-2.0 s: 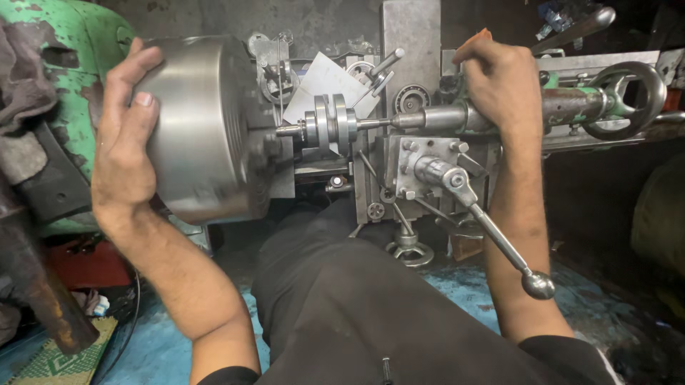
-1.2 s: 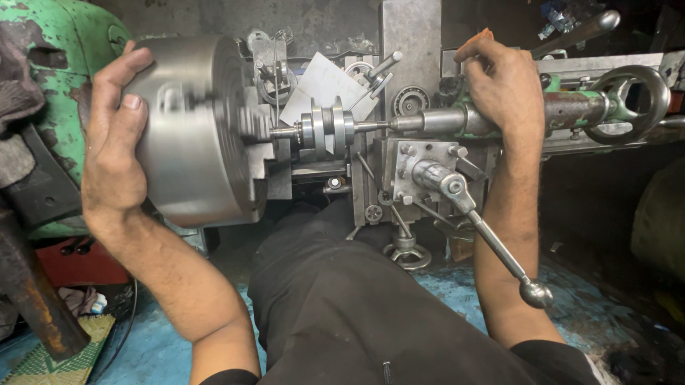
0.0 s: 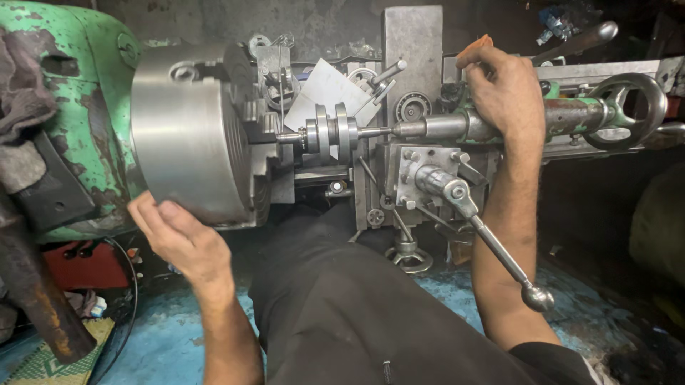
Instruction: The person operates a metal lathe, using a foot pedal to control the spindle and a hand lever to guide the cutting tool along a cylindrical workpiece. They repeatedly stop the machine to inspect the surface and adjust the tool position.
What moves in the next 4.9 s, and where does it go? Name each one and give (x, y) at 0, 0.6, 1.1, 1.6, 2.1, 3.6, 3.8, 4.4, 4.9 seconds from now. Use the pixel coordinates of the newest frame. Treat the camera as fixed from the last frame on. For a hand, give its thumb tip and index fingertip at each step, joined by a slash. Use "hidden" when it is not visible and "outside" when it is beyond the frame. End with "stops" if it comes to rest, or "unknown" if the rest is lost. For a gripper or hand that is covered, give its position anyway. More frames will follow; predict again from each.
round steel lathe chuck: (198, 135) (205, 126) (198, 136) (199, 146) stops
blue-headed hammer: (27, 267) (27, 267) (27, 267) (27, 267) (27, 267) (456, 337) (481, 331) (383, 206) (621, 308)
flat steel ruler strip: hidden hidden outside outside outside outside outside (307, 156) (307, 152)
left hand: (165, 198)/(161, 183) (222, 212)/(207, 185) (177, 199)/(174, 186) (168, 162)/(171, 156) (140, 227)/(83, 223) outside outside (271, 162)/(267, 150) (276, 165)/(271, 151)
right hand: (474, 68)/(464, 63) (475, 60)/(465, 56) (510, 51)/(500, 37) (521, 54)/(511, 43) (536, 149)/(547, 123) (405, 309)/(425, 260) (427, 305)/(453, 267) (367, 210)/(369, 205) (519, 281)/(510, 225)

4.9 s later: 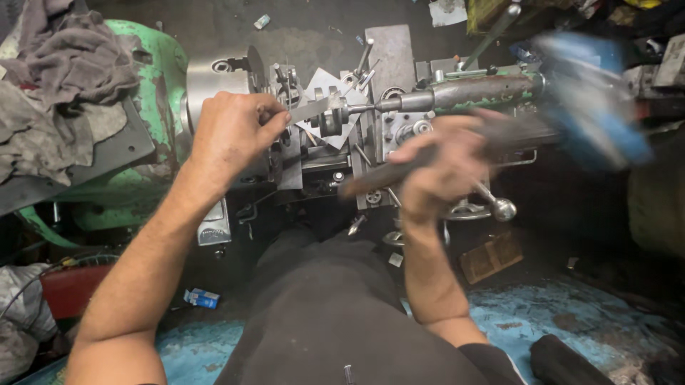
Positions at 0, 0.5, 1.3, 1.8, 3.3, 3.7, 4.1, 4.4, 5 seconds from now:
blue-headed hammer: (514, 130) (334, 126) (87, 135) stops
flat steel ruler strip: (308, 110) (43, 71) (42, 155) stops
left hand: (286, 118)/(282, 111) (43, 125)/(39, 111) (61, 175)/(46, 162) (212, 225)/(187, 220) (210, 219)/(188, 221) (227, 226)/(193, 218) (235, 221)/(197, 217) stops
right hand: (455, 143)/(452, 121) (319, 152)/(333, 111) (162, 221)/(121, 187) (583, 87)/(610, 70) (516, 58)/(547, 63) (516, 58)/(545, 63) (538, 27)/(554, 34) (562, 79)/(594, 65) (592, 57)/(588, 62)

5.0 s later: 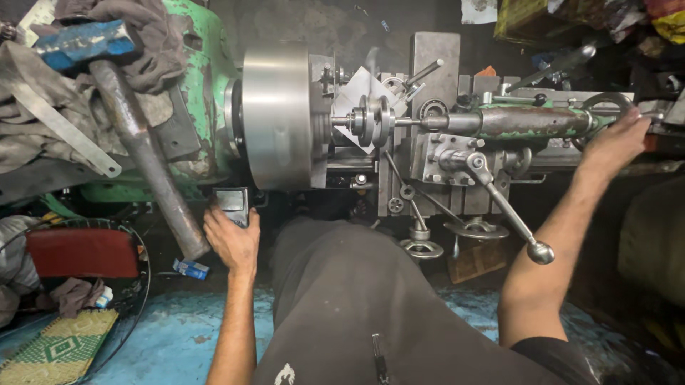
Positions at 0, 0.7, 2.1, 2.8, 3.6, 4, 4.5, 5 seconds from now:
white paper sheet: (364, 94) (364, 94) (364, 94) (364, 94) (364, 94) (364, 94) (360, 100) (339, 140)
left hand: (254, 209)/(212, 200) (253, 211)/(212, 203) (250, 210)/(212, 201) (250, 211)/(211, 198) (251, 210)/(212, 199) (256, 209)/(227, 205) (353, 135)/(348, 130) (342, 154)/(347, 155)
right hand: (640, 104)/(633, 106) (528, 100)/(561, 75) (533, 91)/(538, 82) (533, 93)/(537, 81) (535, 93)/(538, 81) (538, 92)/(541, 79) stops

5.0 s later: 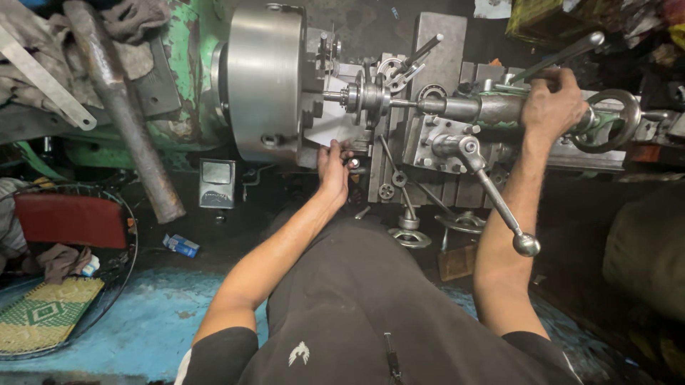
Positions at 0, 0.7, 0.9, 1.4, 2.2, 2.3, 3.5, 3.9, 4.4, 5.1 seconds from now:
white paper sheet: (334, 120) (335, 117) (335, 117) (345, 120) (351, 122) (362, 125) (331, 116) stops
left hand: (335, 134)/(341, 137) (333, 129)/(340, 129) (335, 116)/(343, 116) (346, 121)/(344, 129) (351, 132)/(336, 125) (357, 136)/(345, 128) (326, 129)/(334, 129) (326, 121)/(336, 125) (332, 150)/(338, 170) (202, 185)/(187, 183)

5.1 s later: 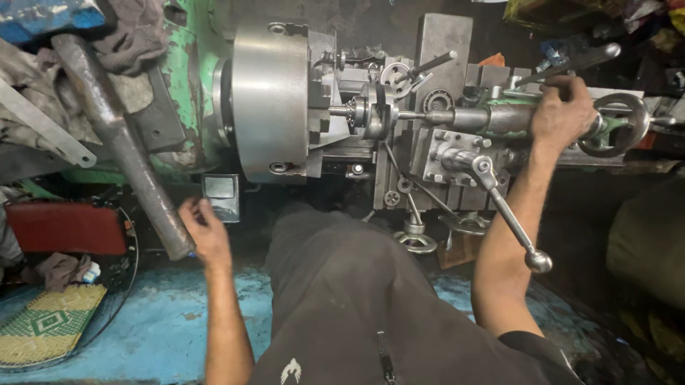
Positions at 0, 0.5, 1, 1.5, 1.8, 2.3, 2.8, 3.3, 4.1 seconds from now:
T-handle chuck key: hidden hidden hidden hidden hidden hidden (294, 217) (345, 243) (571, 220)
left hand: (204, 199)/(188, 197) (241, 214)/(199, 187) (241, 213)/(197, 187) (243, 207)/(206, 189) (260, 205)/(246, 181) (261, 180)/(258, 176) (295, 222)/(294, 210) (353, 284)/(365, 270) (265, 119)/(259, 82)
right hand: (552, 91)/(553, 79) (555, 94)/(554, 81) (554, 95)/(553, 82) (555, 96)/(552, 84) (555, 96)/(552, 84) (558, 104)/(556, 87) (642, 194)/(666, 179) (360, 287)/(354, 248) (555, 241)/(550, 259)

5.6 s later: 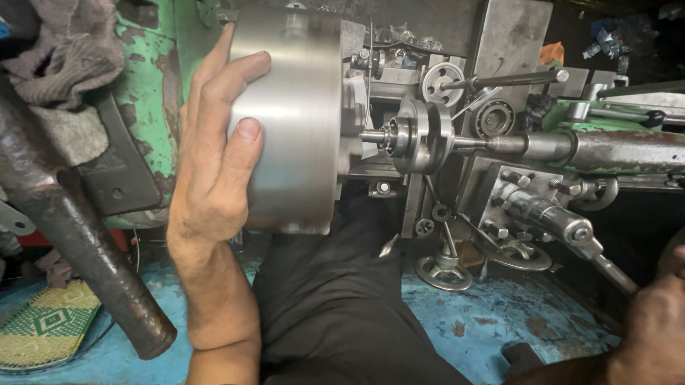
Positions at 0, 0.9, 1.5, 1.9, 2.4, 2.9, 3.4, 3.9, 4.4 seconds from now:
round steel lathe chuck: (284, 122) (284, 120) (286, 120) (288, 114) (296, 107) (300, 118) (289, 131) stops
small steel crankshaft: (421, 137) (421, 137) (423, 138) (423, 134) (424, 169) (430, 199) (432, 266) hidden hidden
T-handle chuck key: hidden hidden outside (669, 234) (628, 230) (655, 236) (334, 275) (297, 242) (235, 166)
left hand: (253, 124)/(259, 59) (252, 129)/(259, 63) (252, 210)/(252, 190) (268, 224)/(274, 187) (258, 154)/(245, 129) (241, 93)/(227, 52) (163, 211)/(141, 187) (266, 293)/(250, 273) (287, 327)/(273, 308)
right hand: (661, 282)/(663, 286) (660, 282)/(662, 286) (663, 273)/(670, 279) (645, 268)/(655, 264) (603, 235)/(623, 235) (624, 235)/(638, 242) (346, 280)/(340, 283) (318, 258)/(322, 234) (265, 196)/(271, 142)

